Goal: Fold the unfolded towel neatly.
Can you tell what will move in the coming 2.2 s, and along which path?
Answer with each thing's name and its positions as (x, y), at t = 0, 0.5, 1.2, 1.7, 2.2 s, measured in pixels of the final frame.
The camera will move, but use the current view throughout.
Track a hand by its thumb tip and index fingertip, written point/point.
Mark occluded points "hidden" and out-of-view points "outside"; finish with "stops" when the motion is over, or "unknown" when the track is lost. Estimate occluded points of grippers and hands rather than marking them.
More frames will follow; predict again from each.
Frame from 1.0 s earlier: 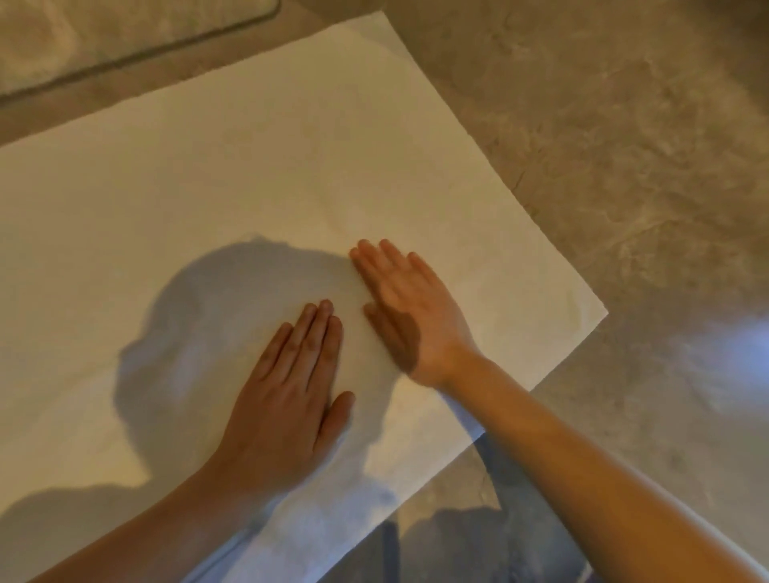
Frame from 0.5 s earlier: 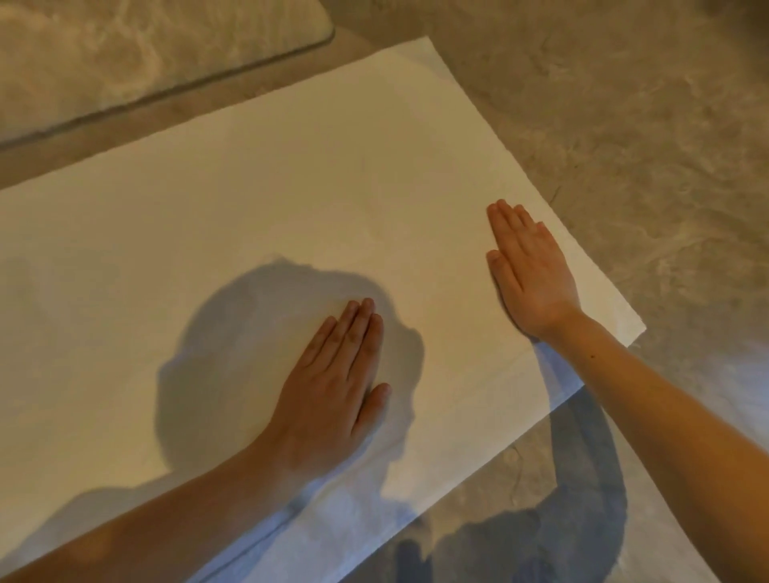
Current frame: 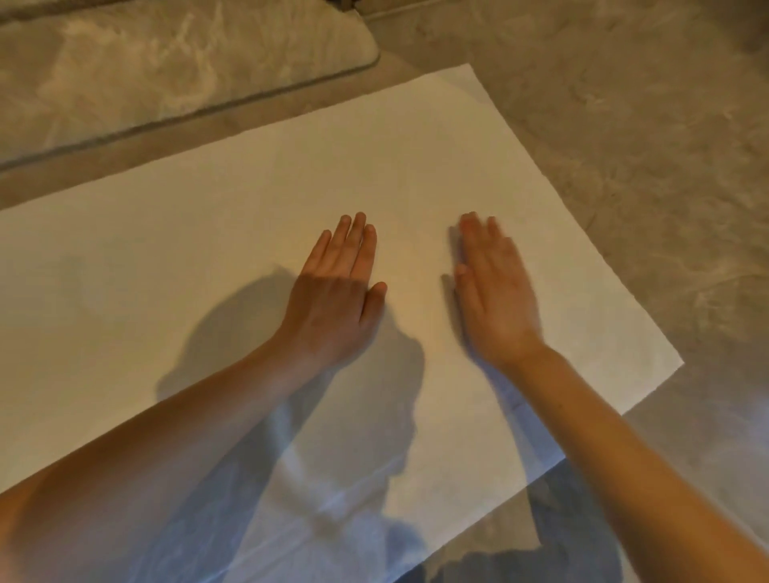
left hand: (378, 282)/(365, 228) (378, 278)/(364, 226) (350, 197)/(329, 150) stops
right hand: (461, 264)/(464, 225) (471, 216)/(470, 179) (484, 204)/(489, 165) (381, 173)/(372, 136) (453, 123)/(456, 91)

